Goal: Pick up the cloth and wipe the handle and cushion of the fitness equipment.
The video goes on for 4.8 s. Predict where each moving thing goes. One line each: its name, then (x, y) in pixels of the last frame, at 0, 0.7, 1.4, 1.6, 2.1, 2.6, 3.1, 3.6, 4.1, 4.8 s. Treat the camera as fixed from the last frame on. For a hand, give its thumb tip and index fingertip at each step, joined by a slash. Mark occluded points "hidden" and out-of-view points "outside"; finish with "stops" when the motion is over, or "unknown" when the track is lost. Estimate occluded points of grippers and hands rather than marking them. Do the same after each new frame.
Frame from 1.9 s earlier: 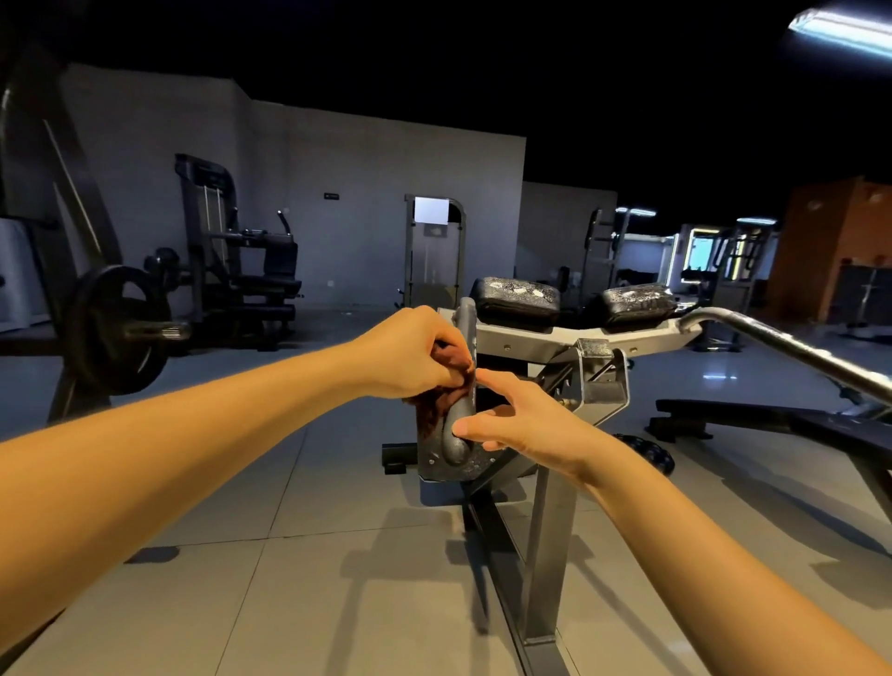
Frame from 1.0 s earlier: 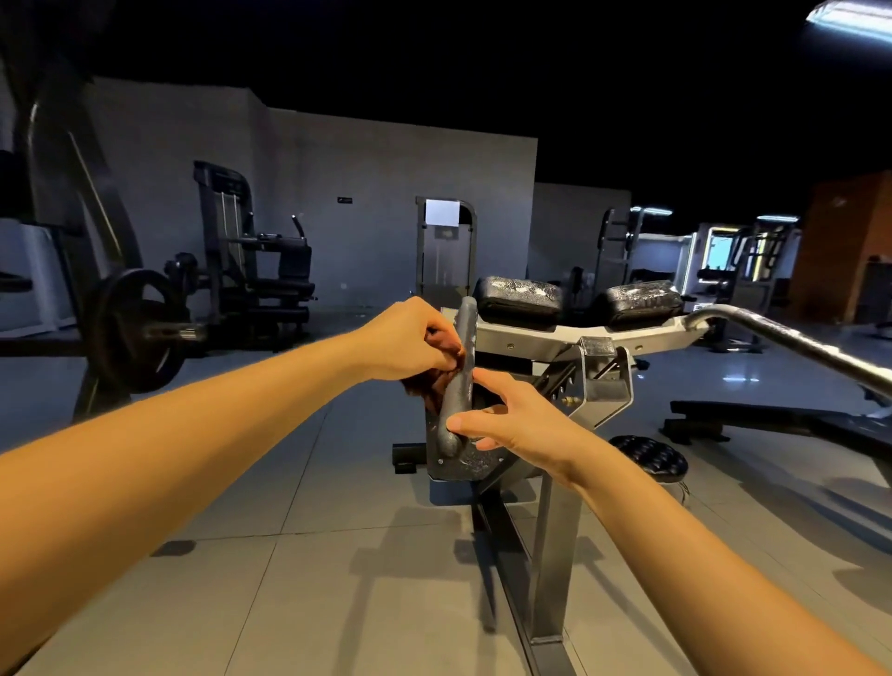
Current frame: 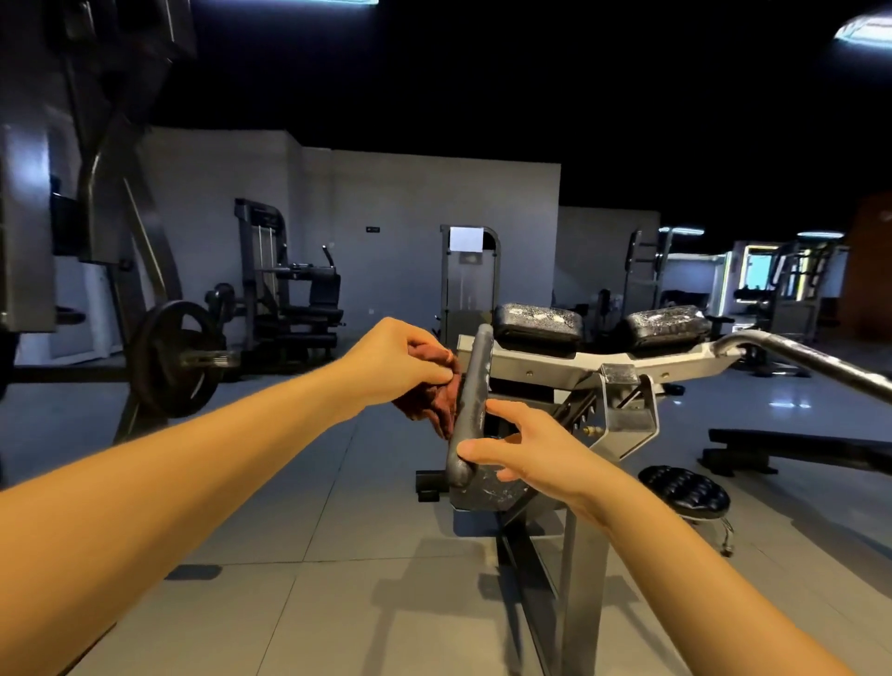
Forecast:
reddish-brown cloth: (433, 392) (543, 394) (495, 475) (498, 432) (503, 442) (505, 430) (503, 450) (504, 415) (506, 397) (505, 468)
left hand: (447, 373)/(450, 370) (530, 384)/(521, 389) (481, 445)/(451, 459) (481, 455)/(447, 465) (478, 457)/(463, 455) (475, 456)/(470, 403) (475, 457)/(463, 435) (472, 455)/(463, 434) stops
right hand: (449, 443)/(470, 398) (555, 361)/(557, 359) (492, 438)/(483, 429) (492, 390)/(483, 384) (488, 391)/(477, 386) (490, 375)/(480, 370) (492, 396)/(477, 389) (492, 367)/(479, 366) (495, 346)/(485, 356) (484, 406)/(467, 402)

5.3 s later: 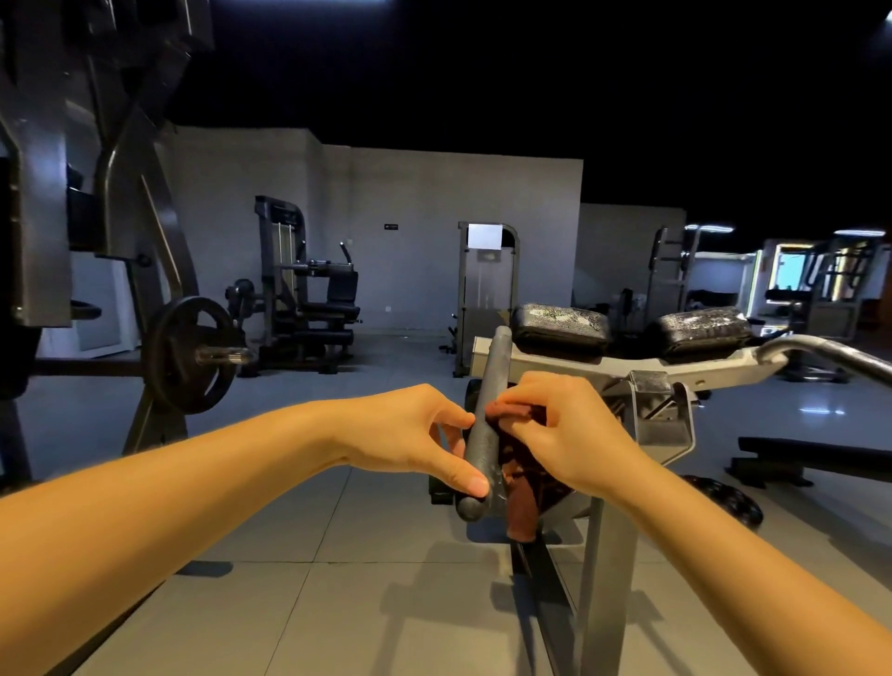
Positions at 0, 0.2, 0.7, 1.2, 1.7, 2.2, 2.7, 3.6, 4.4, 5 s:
reddish-brown cloth: (524, 481) (532, 441) (532, 472) (523, 500) (520, 497) (521, 507) (521, 492) (531, 404) (526, 399) (521, 459)
left hand: (482, 474)/(488, 454) (485, 472)/(489, 443) (484, 472)/(484, 452) (487, 476)/(481, 458) (485, 471)/(488, 447) (483, 472)/(480, 450) (484, 474)/(482, 455) (484, 474)/(493, 452) (480, 473)/(494, 422) (484, 475)/(495, 425)
right hand: (504, 413)/(484, 405) (505, 377)/(490, 372) (501, 401)/(482, 396) (507, 432)/(486, 424) (508, 425)/(488, 417) (506, 439)/(486, 430) (506, 421)/(487, 412) (506, 353)/(496, 353) (511, 349)/(496, 348) (502, 403)/(485, 403)

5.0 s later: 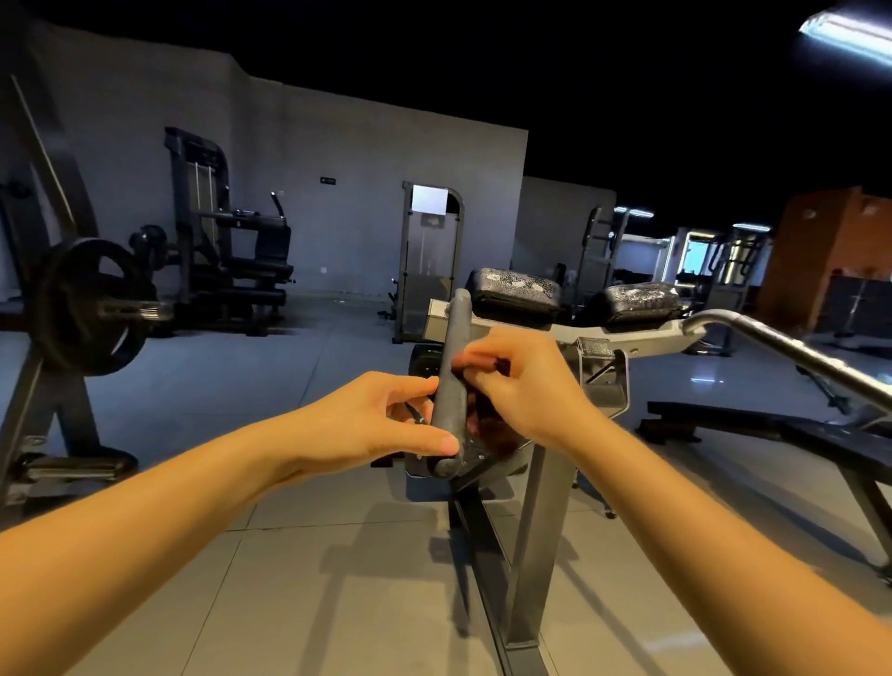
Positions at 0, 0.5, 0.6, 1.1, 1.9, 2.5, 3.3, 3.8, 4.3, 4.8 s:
reddish-brown cloth: (488, 418) (495, 368) (500, 426) (491, 354) (494, 453) (487, 477) (480, 386) (485, 391) (494, 381) (498, 444)
left hand: (458, 434)/(465, 385) (457, 432)/(465, 382) (459, 435)/(468, 405) (454, 434)/(466, 388) (456, 438)/(454, 423) (454, 437)/(460, 416) (456, 437)/(442, 375) stops
right hand: (471, 364)/(454, 363) (473, 317)/(456, 319) (470, 364)/(449, 366) (471, 303)/(456, 306) (463, 389)/(444, 392) (468, 412)/(446, 410) (467, 340)/(453, 336) (468, 336)/(453, 333) (471, 328)/(456, 326) (465, 379)/(447, 384)

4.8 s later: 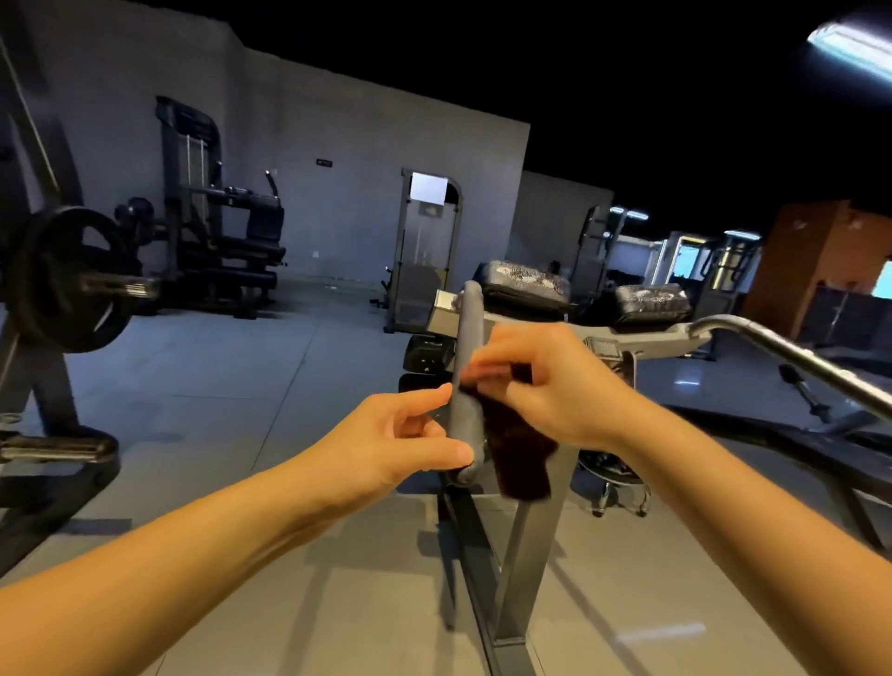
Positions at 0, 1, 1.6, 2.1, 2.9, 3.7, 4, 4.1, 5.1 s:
reddish-brown cloth: (517, 446) (505, 355) (503, 340) (511, 431) (509, 344) (524, 420) (497, 375) (498, 374) (483, 317)
left hand: (471, 443)/(458, 376) (472, 437)/(456, 375) (467, 438)/(458, 378) (467, 439)/(460, 378) (490, 441)/(465, 378) (477, 442)/(474, 387) (475, 443)/(461, 386) (472, 443)/(461, 386) (474, 444)/(455, 389)
right hand: (483, 377)/(464, 381) (485, 307)/(468, 308) (488, 296)/(472, 293) (483, 350)/(464, 354) (512, 298)/(510, 304) (532, 383)/(522, 371) (497, 350)/(518, 348) (497, 348)/(519, 342) (484, 319)/(488, 308)

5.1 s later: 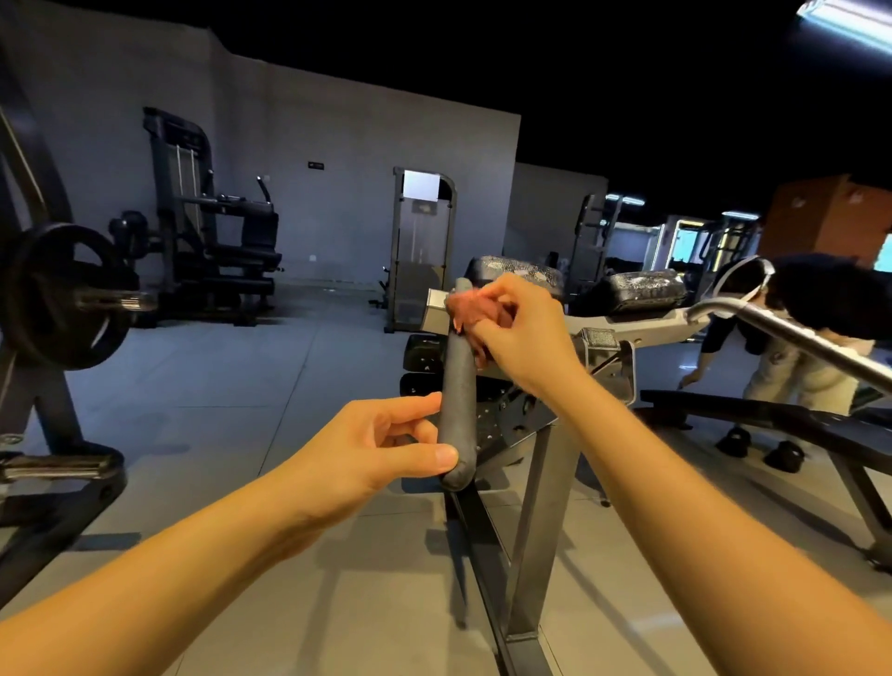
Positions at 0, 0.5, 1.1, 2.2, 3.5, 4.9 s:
reddish-brown cloth: (474, 315) (460, 288) (481, 389) (502, 467) (483, 274) (510, 188)
left hand: (466, 447)/(447, 391) (465, 446)/(447, 389) (454, 461)/(454, 476) (459, 429)/(459, 432) (459, 304)/(456, 313) (504, 180)/(505, 189)
right hand: (474, 318)/(478, 306) (468, 292)/(464, 280) (478, 400)/(467, 370) (494, 466)/(517, 471) (473, 274)/(496, 272) (522, 180)/(526, 187)

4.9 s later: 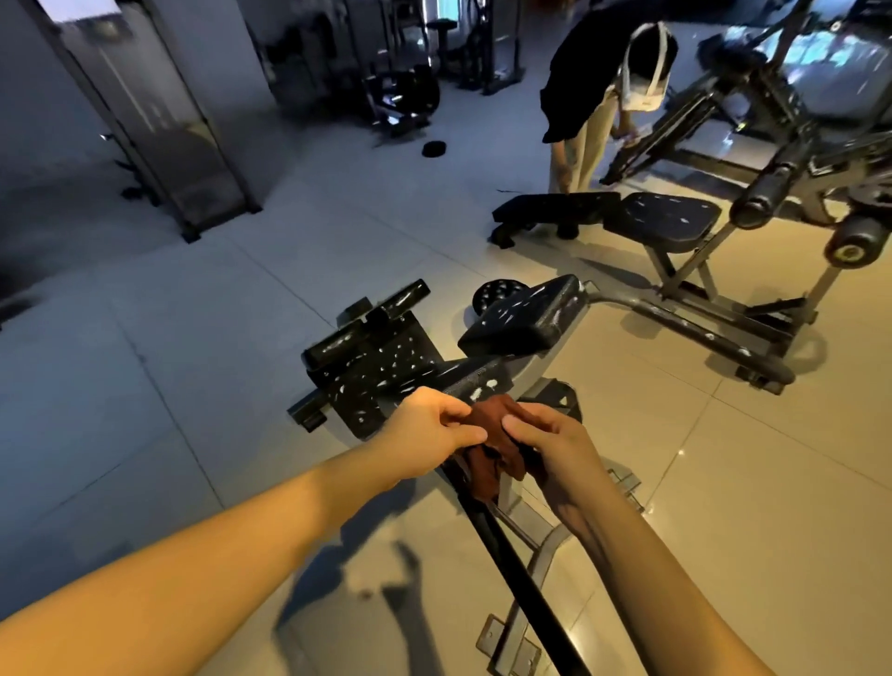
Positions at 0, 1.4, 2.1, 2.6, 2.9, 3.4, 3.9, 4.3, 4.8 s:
reddish-brown cloth: (495, 439) (507, 383) (462, 395) (452, 394) (489, 374) (475, 389) (473, 392) (499, 378) (472, 391)
left hand: (483, 430)/(482, 430) (432, 407)/(483, 358) (431, 406)/(490, 366) (435, 406)/(492, 360) (434, 407)/(493, 361) (433, 408)/(492, 358) (438, 411)/(494, 359) stops
right hand: (501, 422)/(498, 409) (501, 379)/(512, 376) (460, 395)/(460, 396) (450, 397)/(453, 399) (482, 379)/(485, 380) (471, 390)/(474, 392) (469, 394)/(471, 397) (494, 383)/(494, 384) (465, 397)/(465, 395)

